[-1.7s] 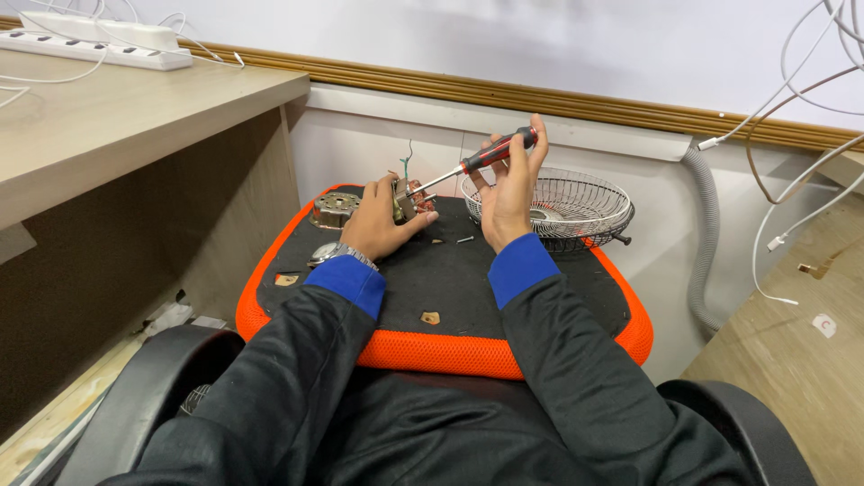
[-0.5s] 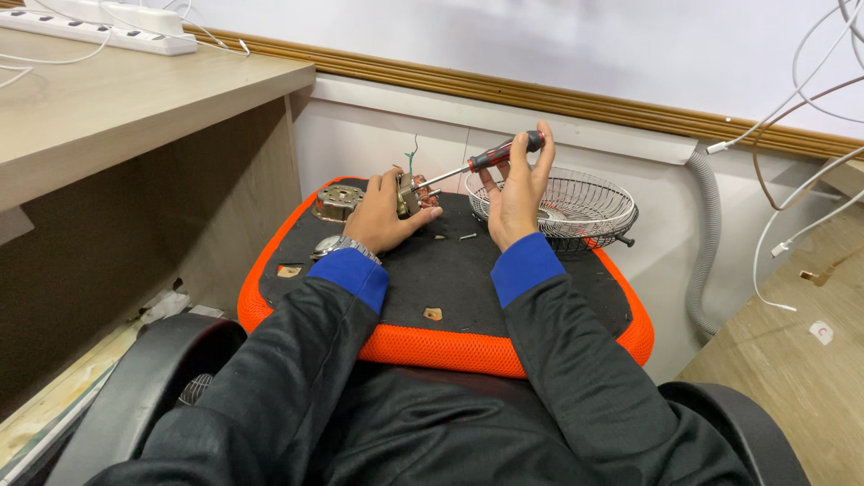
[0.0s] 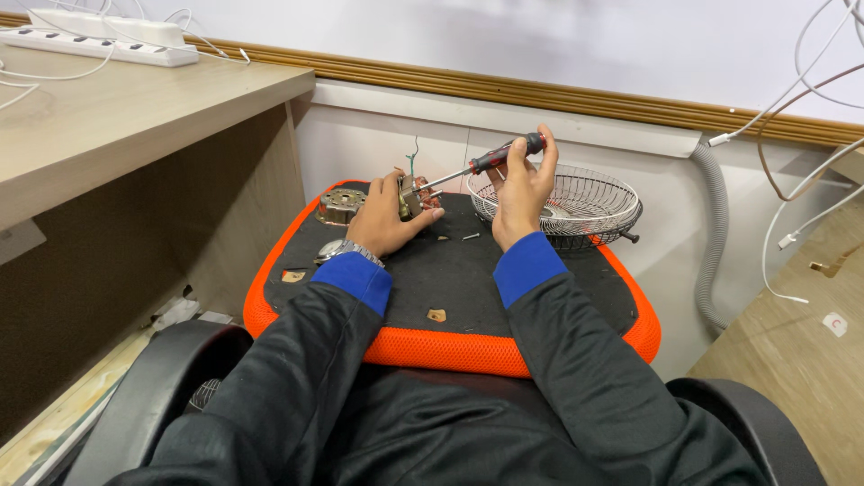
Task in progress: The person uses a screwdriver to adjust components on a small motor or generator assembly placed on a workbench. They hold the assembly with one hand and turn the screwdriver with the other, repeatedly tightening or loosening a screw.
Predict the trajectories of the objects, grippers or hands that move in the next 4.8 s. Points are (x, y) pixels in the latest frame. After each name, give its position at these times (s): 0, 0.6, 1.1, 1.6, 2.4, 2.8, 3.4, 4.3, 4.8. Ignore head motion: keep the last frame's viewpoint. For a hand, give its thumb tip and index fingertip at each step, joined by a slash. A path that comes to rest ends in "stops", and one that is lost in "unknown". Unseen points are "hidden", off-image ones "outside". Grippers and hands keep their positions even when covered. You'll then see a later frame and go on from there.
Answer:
left hand: (439, 216)/(398, 172) (440, 217)/(401, 173) (439, 217)/(399, 171) (439, 217)/(399, 173) (438, 216)/(398, 172) (438, 218)/(400, 175) (440, 225)/(415, 179) (436, 245)/(407, 175) (434, 245)/(408, 179)

